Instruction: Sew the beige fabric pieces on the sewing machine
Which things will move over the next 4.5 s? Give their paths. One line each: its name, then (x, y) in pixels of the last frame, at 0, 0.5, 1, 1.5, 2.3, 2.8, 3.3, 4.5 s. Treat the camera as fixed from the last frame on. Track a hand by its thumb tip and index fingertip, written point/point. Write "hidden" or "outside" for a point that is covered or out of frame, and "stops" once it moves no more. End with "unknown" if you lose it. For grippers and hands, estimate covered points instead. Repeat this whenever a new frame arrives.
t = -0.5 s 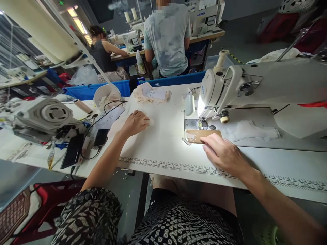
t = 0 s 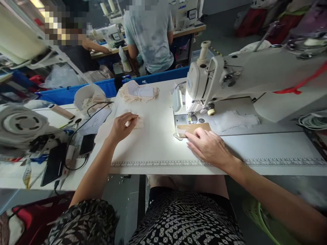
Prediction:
sheer beige fabric piece: (130, 128) (170, 142) (166, 144) (165, 144) (163, 139) (165, 137) (165, 134) (158, 137)
left hand: (138, 118)/(140, 121) (187, 128)/(182, 131) (183, 130)/(180, 132) (184, 131)/(181, 132) (185, 140)/(189, 135) (185, 130)/(188, 127) (185, 130)/(187, 128) (172, 119)/(171, 124)
right hand: (190, 143)/(188, 137) (188, 136)/(191, 135) (191, 137)/(188, 133) (195, 135)/(191, 137) (192, 135)/(186, 132) (201, 128)/(196, 130) (200, 119)/(198, 124) (194, 125)/(190, 129)

